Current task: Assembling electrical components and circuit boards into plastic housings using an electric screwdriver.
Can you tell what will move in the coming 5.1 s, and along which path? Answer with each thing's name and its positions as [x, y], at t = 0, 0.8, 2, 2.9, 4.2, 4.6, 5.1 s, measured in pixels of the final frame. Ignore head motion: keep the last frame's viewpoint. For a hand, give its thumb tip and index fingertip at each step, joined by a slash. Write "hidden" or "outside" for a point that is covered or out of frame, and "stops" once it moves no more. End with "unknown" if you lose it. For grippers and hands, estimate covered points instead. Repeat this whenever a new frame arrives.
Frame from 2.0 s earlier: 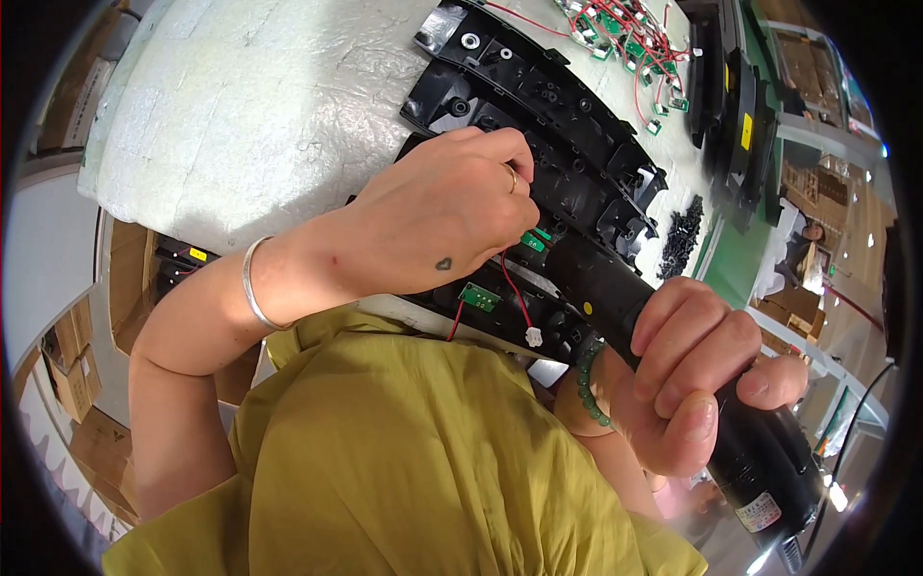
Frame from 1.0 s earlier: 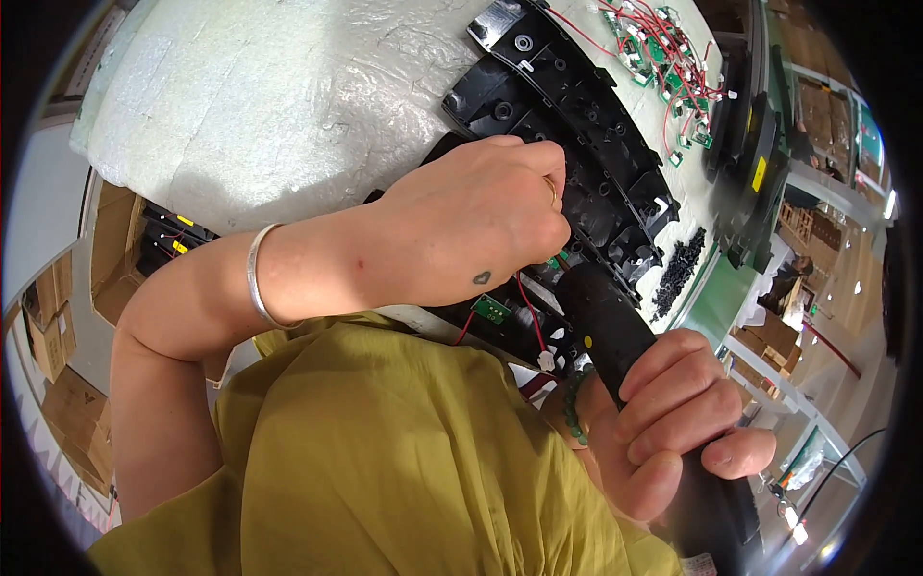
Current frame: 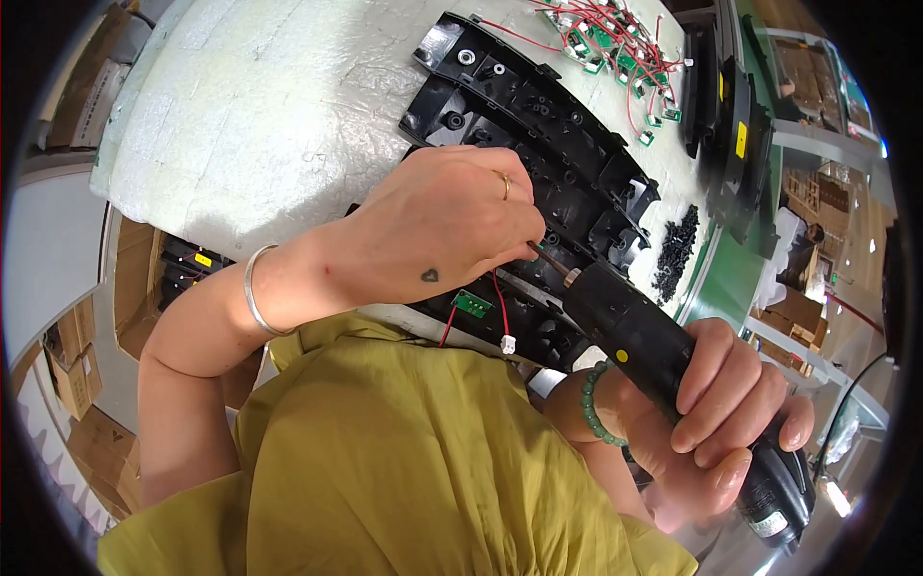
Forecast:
black electric screwdriver: [682, 386] [687, 386] [631, 385] [594, 374] [705, 444] [703, 450] [692, 442]
left hand: [514, 248]/[521, 236] [508, 251]/[514, 242] [505, 237]/[506, 225] [502, 233]/[509, 226] [590, 230]/[598, 251] [610, 238]/[607, 255] [621, 249]/[628, 280]
right hand: [728, 474]/[791, 439] [740, 460]/[792, 423] [599, 468]/[687, 435] [567, 473]/[648, 435] [721, 551]/[770, 522] [708, 571]/[770, 557] [700, 561]/[761, 554]

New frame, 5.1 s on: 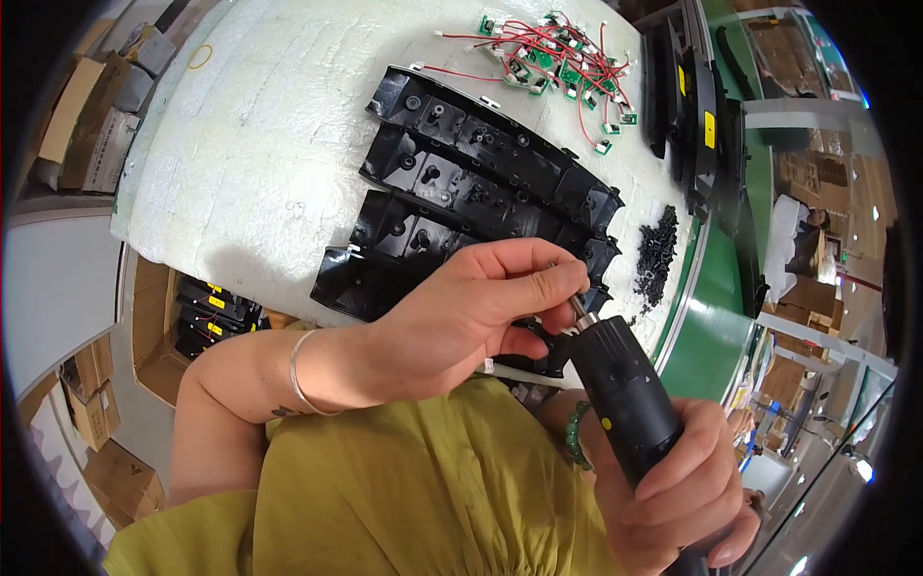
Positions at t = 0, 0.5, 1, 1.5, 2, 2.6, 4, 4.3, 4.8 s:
black electric screwdriver: [646, 439] [669, 443] [651, 442] [650, 427] [731, 441] [728, 427] [663, 309] [655, 300] [629, 289]
green circuit board with red wire: [603, 147] [603, 147] [603, 147] [603, 147] [635, 114] hidden [506, 215] hidden hidden
left hand: [561, 255]/[574, 285] [549, 241]/[564, 273] [551, 249]/[570, 276] [572, 248]/[594, 265] [611, 146]/[615, 134] [667, 7]/outside [485, 213]/[485, 206] [477, 213]/[482, 214] [497, 215]/[486, 211]
right hand: [665, 571]/[742, 564] [693, 567]/[764, 549] outside/[731, 571] [639, 552]/[711, 542] [744, 476]/[771, 473] [743, 454]/[774, 450] [666, 344]/[743, 299] [661, 330]/[735, 280] [639, 327]/[716, 274]

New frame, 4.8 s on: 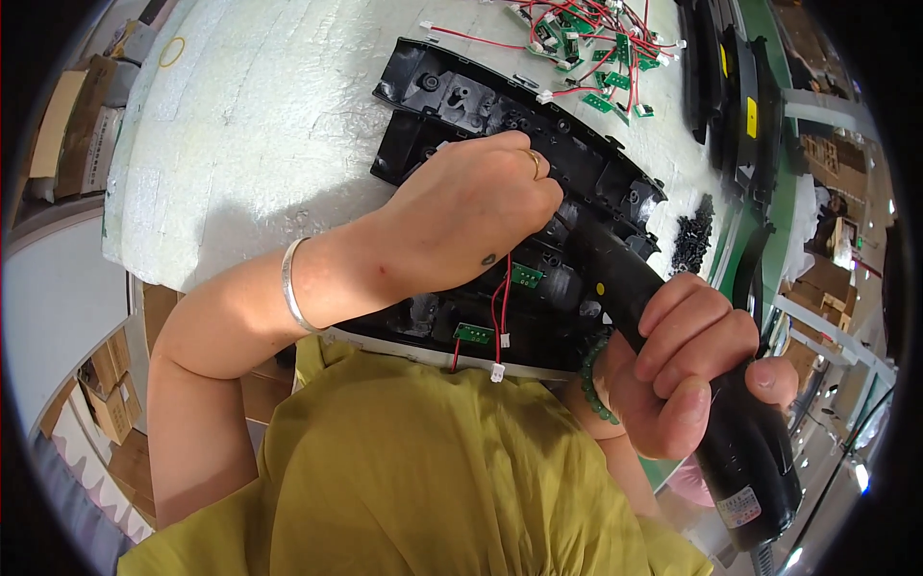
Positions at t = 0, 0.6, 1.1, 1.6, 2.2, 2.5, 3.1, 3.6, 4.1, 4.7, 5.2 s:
black electric screwdriver: [685, 360] [681, 352] [712, 366] [754, 368] [754, 401] [750, 434] [746, 443] [747, 447] [743, 441] [720, 352] [705, 327]
left hand: [525, 212]/[513, 210] [522, 214]/[514, 211] [511, 214]/[514, 208] [505, 205]/[519, 194] [628, 273]/[649, 258] [684, 327]/[687, 306] [665, 319]/[671, 315] [656, 324]/[662, 316] [628, 311]/[635, 303] [491, 189]/[505, 177] [497, 193]/[501, 181]
right hand: [687, 398]/[775, 367] [683, 399]/[755, 379] [652, 372]/[743, 346] [768, 351]/[784, 347] [773, 405]/[796, 394] [771, 468]/[792, 458] [768, 487]/[791, 476] [769, 495]/[790, 482] [761, 498]/[788, 485] [726, 379]/[808, 341] [715, 344]/[789, 300]

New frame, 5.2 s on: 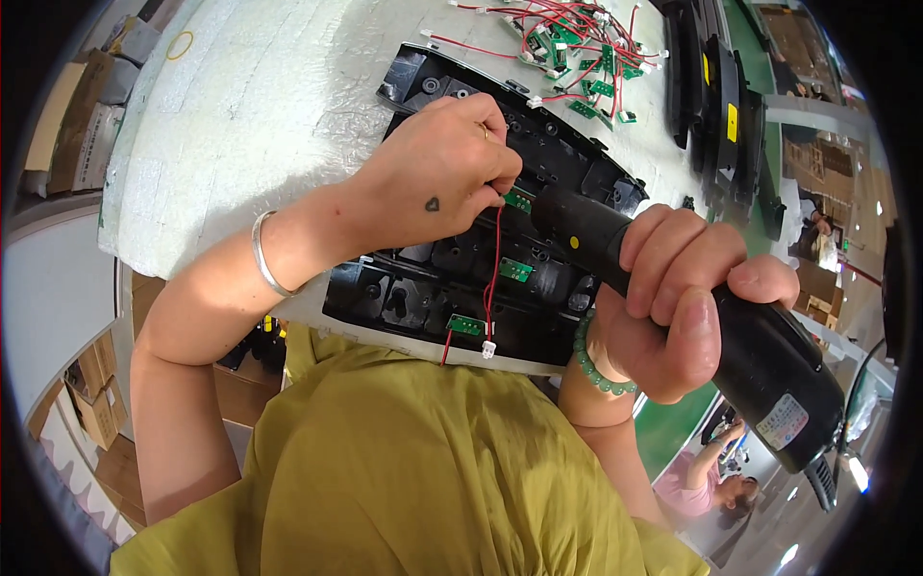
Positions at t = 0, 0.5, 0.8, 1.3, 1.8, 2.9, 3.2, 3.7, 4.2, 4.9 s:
black electric screwdriver: [689, 295] [690, 289] [716, 329] [717, 359] [683, 313] [765, 352] [741, 351] [742, 396] [738, 419] [738, 411]
left hand: [491, 192]/[496, 181] [492, 192]/[499, 180] [513, 203]/[523, 189] [521, 223]/[537, 210] [489, 201]/[519, 177] [468, 191]/[497, 173] [478, 196]/[512, 176] [600, 274]/[638, 252] [628, 303]/[640, 294] [616, 290]/[634, 288]
right hand: [700, 311]/[764, 267] [670, 281]/[744, 234] [765, 418]/[836, 375] [757, 457]/[829, 410] [706, 333]/[782, 287] [789, 361]/[826, 337] [754, 331]/[770, 328] [770, 425]/[793, 408] [772, 470]/[802, 452] [774, 463]/[803, 443]

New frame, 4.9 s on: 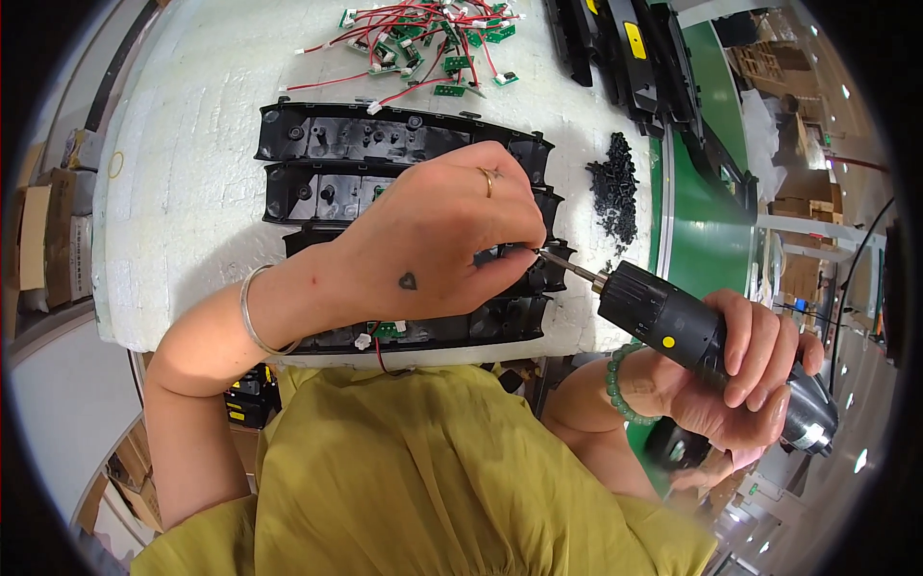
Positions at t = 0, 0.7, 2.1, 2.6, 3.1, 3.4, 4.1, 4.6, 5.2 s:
black electric screwdriver: [714, 346] [699, 356] [710, 300] [604, 124] [543, 94] [507, 98] [701, 150] [713, 249] [751, 305]
green circuit board with red wire: hidden hidden [399, 103] [397, 139] [398, 142] [396, 140] [392, 138] [397, 132] [388, 130]
left hand: [515, 253]/[526, 243] [493, 248]/[525, 231] [392, 108]/[415, 75] [380, 140]/[384, 133] [384, 145]/[381, 137] [387, 151]/[380, 141] [373, 150]/[383, 132] [374, 131]/[384, 116] [598, 231]/[613, 206]
right hand: [781, 400]/[819, 362] [757, 424]/[800, 386] [765, 330]/[807, 292] [634, 119]/[652, 13] [551, 75]/outside [478, 80]/[504, 4] [662, 112]/[692, 52] [712, 216]/[731, 208] [795, 337]/[821, 307]

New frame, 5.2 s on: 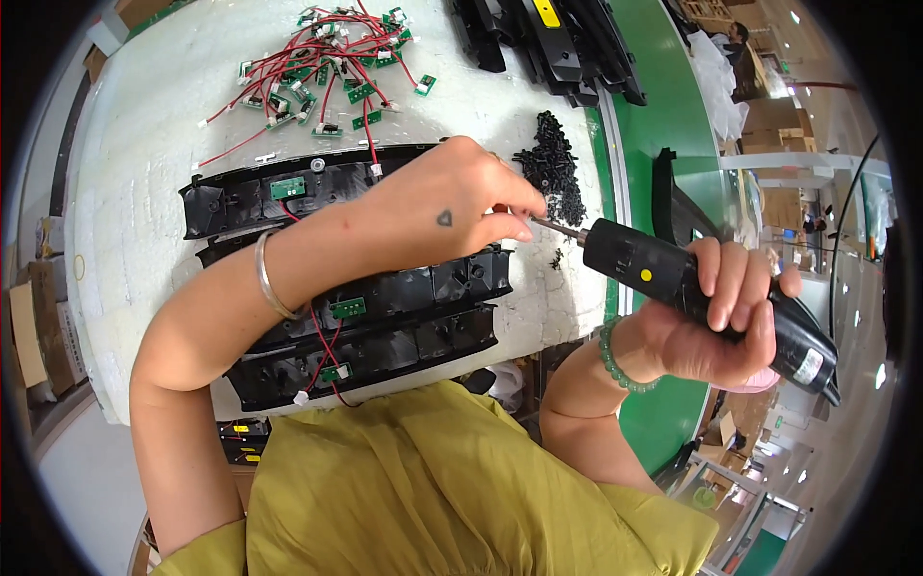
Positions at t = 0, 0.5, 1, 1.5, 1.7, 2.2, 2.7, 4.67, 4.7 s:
black electric screwdriver: [707, 291] [678, 355] [608, 331] [282, 136] [276, 130] [229, 145] [178, 219] [208, 199] [207, 199]
left hand: [524, 235]/[538, 204] [492, 252]/[493, 237] [295, 173]/[302, 140] [282, 195]/[276, 179] [285, 194]/[270, 188] [291, 195]/[279, 184] [283, 204]/[273, 172] [298, 214]/[287, 163] [298, 213]/[287, 163]
right hand: [765, 321]/[796, 282] [721, 432]/[778, 397] [711, 433]/[795, 364] [239, 123]/[287, 0] [236, 117]/[284, 3] [192, 139]/[232, 45] [181, 226]/[75, 93] [189, 205]/[208, 112] [189, 207]/[207, 114]

